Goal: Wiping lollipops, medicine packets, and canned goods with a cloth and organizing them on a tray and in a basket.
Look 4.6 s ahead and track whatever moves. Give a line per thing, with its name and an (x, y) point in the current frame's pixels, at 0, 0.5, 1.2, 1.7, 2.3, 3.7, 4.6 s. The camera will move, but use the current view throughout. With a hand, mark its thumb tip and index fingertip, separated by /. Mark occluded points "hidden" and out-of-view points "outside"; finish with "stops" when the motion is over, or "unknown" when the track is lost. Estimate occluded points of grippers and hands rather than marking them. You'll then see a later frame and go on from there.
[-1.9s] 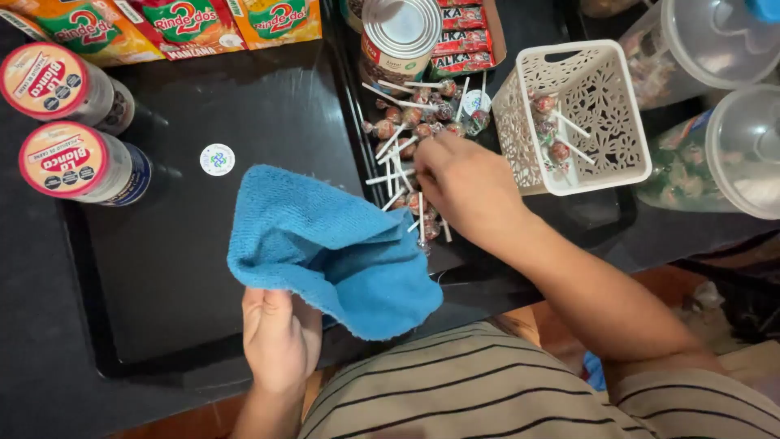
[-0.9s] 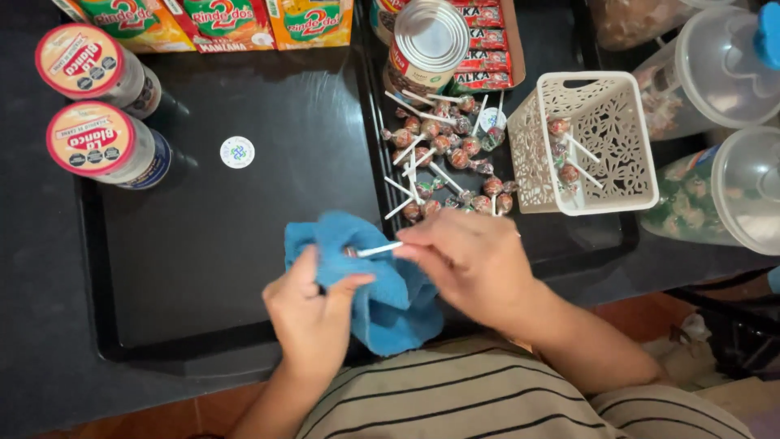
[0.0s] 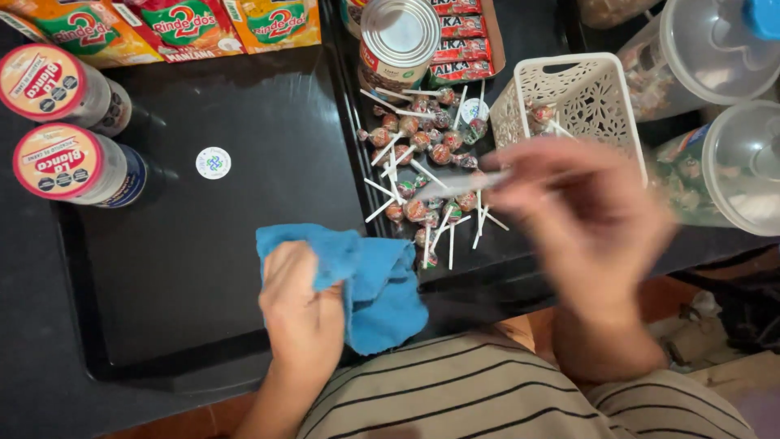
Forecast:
blue cloth: (353, 280) (348, 264) (345, 281) (341, 290) (357, 285) (333, 255) (336, 252)
orange wrapped lollipop: (416, 211) (394, 226) (358, 252) (343, 261) hidden (564, 117) (564, 117)
green wrapped lollipop: hidden hidden (422, 221) (422, 221) hidden (449, 176) (323, 257)
left hand: (326, 267)/(341, 277) (310, 276)/(303, 314) (343, 278)/(352, 265) (312, 288)/(321, 295) (351, 272)/(355, 297) (285, 269)/(277, 258) (298, 269)/(315, 262)
right hand: (494, 188)/(524, 167) (418, 226)/(414, 205) (372, 263)/(358, 264) (368, 284)/(379, 285) (390, 288)/(375, 263) (454, 192)/(435, 170) (349, 288)/(348, 289)

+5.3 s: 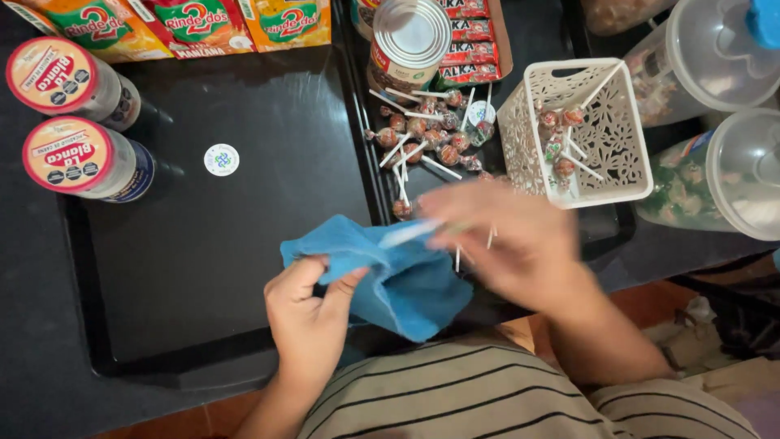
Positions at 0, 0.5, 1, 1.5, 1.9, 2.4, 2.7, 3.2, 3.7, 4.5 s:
blue cloth: (380, 271) (353, 243) (352, 240) (345, 245) (374, 242) (387, 272) (351, 246) (350, 244) (360, 258) (360, 270)
green wrapped lollipop: (441, 227) (548, 103) stops
green and pink wrapped lollipop: (459, 213) (459, 213) (396, 227) (324, 252) (310, 228) (450, 236) (576, 112) (545, 125) stops
red wrapped lollipop: (433, 138) (433, 138) (433, 138) (433, 138) (433, 138) (433, 138) (433, 138) hidden hidden (301, 251)
left hand: (364, 266)/(346, 279) (297, 273)/(309, 280) (335, 278)/(345, 260) (327, 256)/(322, 252) (342, 262)/(345, 274) (350, 265)/(370, 276) (299, 283)/(312, 280) (306, 286)/(310, 245) (336, 283)/(335, 301) (319, 263)/(312, 232)
right hand: (439, 241)/(429, 235) (483, 208)/(482, 200) (408, 235)/(390, 224) (384, 264)/(374, 259) (370, 271)/(346, 262) (435, 261)/(447, 218) (590, 119)/(612, 75) (430, 168)/(425, 163) (386, 272)/(372, 280) (394, 256)/(383, 248)

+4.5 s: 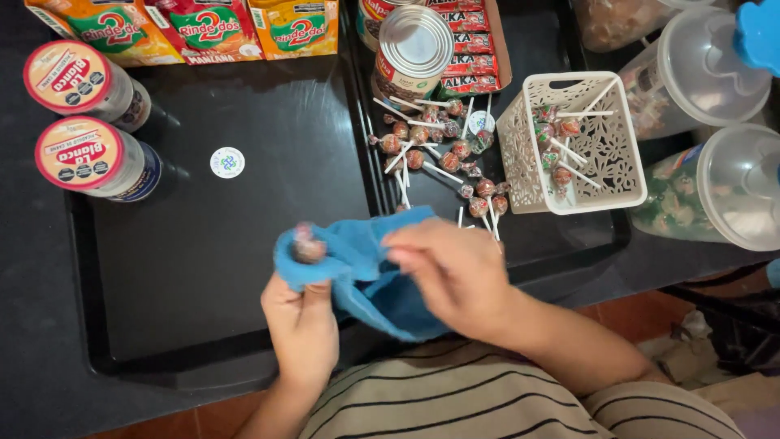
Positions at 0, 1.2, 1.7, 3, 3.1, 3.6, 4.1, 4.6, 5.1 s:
blue cloth: (362, 271) (369, 251) (344, 261) (367, 265) (372, 263) (380, 276) (373, 264) (368, 266) (375, 265)
orange-red wrapped lollipop: (478, 206) hidden hidden (393, 207) (362, 238) (433, 211) (505, 183) (578, 156) (578, 156)
left hand: (322, 263)/(315, 233) (327, 280)/(322, 238) (297, 278)/(307, 306) (386, 283)/(374, 255) (355, 275)/(376, 244) (372, 280)/(390, 267) (322, 283)/(332, 299) (327, 294)/(333, 283) (337, 279)/(345, 286)
right hand: (397, 255)/(386, 247) (456, 200)/(442, 179) (380, 279)/(370, 279) (395, 283)/(376, 264) (380, 305)/(375, 292) (419, 282)/(414, 256) (523, 167)/(506, 159) (460, 203)/(451, 197) (466, 195)/(462, 195)

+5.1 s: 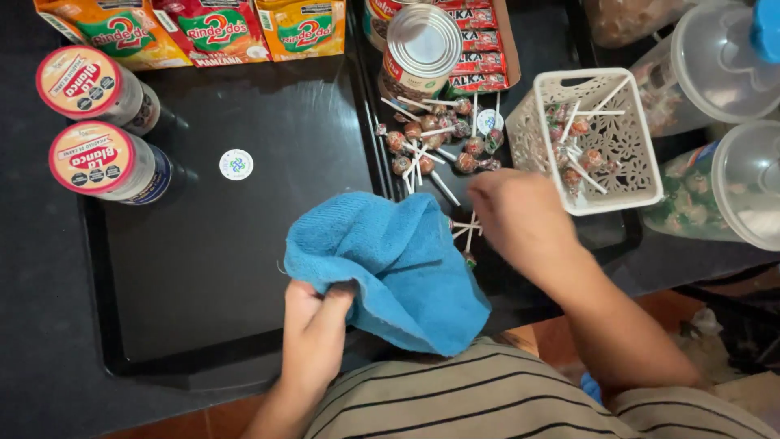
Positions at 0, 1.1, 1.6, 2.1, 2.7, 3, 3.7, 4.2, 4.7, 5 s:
blue cloth: (388, 268) (357, 277) (360, 277) (391, 271) (370, 265) (360, 261) (353, 268) (372, 283) (392, 272) (389, 269)
orange-brown wrapped lollipop: (424, 165) hidden (320, 261) (591, 161) hidden hidden hidden hidden hidden hidden
red-brown wrapped lollipop: (466, 162) (466, 162) (466, 162) (466, 162) (419, 212) (392, 240) (353, 261) (483, 197) (640, 119) hidden
left hand: (350, 283)/(357, 289) (304, 273)/(332, 245) (331, 269)/(346, 295) (358, 274)/(364, 250) (351, 301)/(357, 271) (364, 295)/(370, 264) (335, 277)/(334, 308) (375, 280)/(381, 285) (350, 276)/(359, 266) (338, 276)/(344, 273)
right hand: (477, 197)/(473, 197) (376, 291)/(388, 310) (395, 282)/(396, 289) (670, 176)/(649, 177) (474, 192)/(467, 190) (405, 264)/(388, 248) (395, 265)/(394, 262) (416, 280)/(377, 266) (621, 135)/(641, 112) (495, 188)/(482, 166)

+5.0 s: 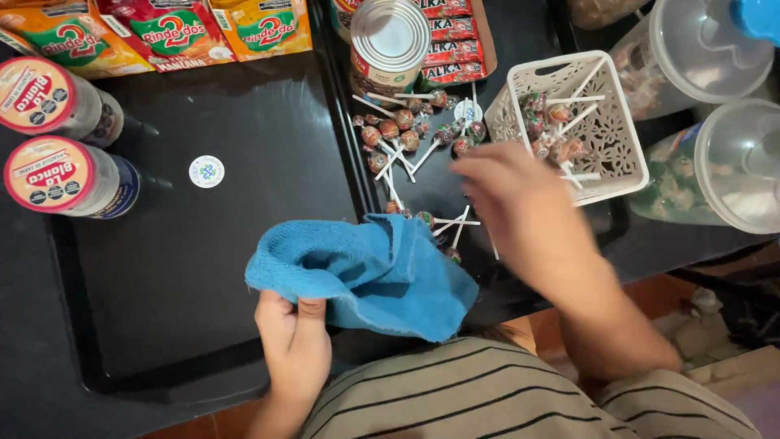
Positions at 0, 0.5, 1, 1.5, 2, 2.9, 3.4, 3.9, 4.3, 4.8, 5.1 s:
blue cloth: (366, 274) (356, 269) (359, 289) (361, 295) (376, 288) (370, 270) (340, 293) (344, 274) (362, 298) (356, 269) (347, 275)
red and green wrapped lollipop: (445, 135) (405, 192) (353, 266) (334, 260) (446, 215) hidden hidden hidden hidden hidden hidden
red wrapped lollipop: (462, 146) (462, 146) (462, 146) (462, 146) (462, 146) hidden hidden hidden (371, 262) (535, 142) hidden
orange wrapped lollipop: (408, 140) (408, 140) (408, 140) (408, 140) (408, 140) (408, 140) (408, 140) (408, 140) (408, 140) (408, 140) (393, 180)
left hand: (312, 286)/(321, 281) (301, 288)/(306, 254) (344, 282)/(339, 268) (347, 279)/(343, 306) (349, 276)/(391, 282) (324, 295)/(328, 302) (343, 307)/(335, 275) (329, 288)/(349, 263) (351, 287)/(350, 289) (306, 302)/(317, 263) (317, 298)/(277, 287)
right hand: (468, 188)/(454, 165) (437, 169)/(436, 152) (356, 264)/(351, 262) (356, 252)/(325, 245) (483, 196)/(476, 214) (438, 186)/(423, 165) (367, 294)/(348, 284) (365, 275)/(358, 289) (373, 256)/(362, 247) (519, 146)/(520, 127) (433, 174)/(406, 149)

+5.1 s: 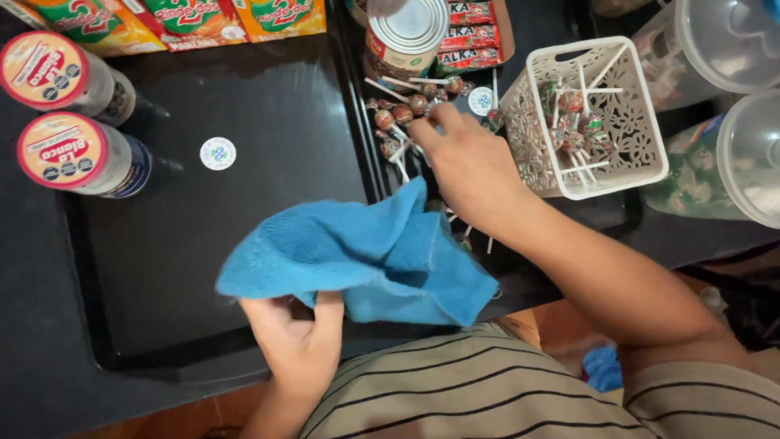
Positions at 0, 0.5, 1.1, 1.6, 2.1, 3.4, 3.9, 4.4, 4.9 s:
blue cloth: (362, 259) (329, 251) (333, 229) (361, 257) (357, 238) (350, 232) (338, 264) (365, 257) (382, 275)
orange wrapped lollipop: (408, 168) (376, 253) (337, 256) hidden hidden hidden hidden hidden hidden
dark green wrapped lollipop: (492, 119) (492, 119) (492, 119) (492, 119) (492, 119) (331, 272) (339, 255) (345, 243) (429, 240)
left hand: (331, 280)/(292, 268) (309, 274)/(284, 239) (325, 270)/(344, 261) (347, 279)/(352, 253) (308, 261)/(324, 235) (346, 267)/(353, 252) (315, 290)/(313, 248) (351, 272)/(364, 272) (341, 279)/(345, 302)
right hand: (448, 161)/(422, 135) (389, 245)/(390, 232) (355, 265)/(359, 263) (380, 251)/(372, 260) (649, 110)/(641, 80) (349, 272)/(334, 260) (365, 279)/(367, 270) (380, 270)/(398, 291) (476, 248)/(450, 264)

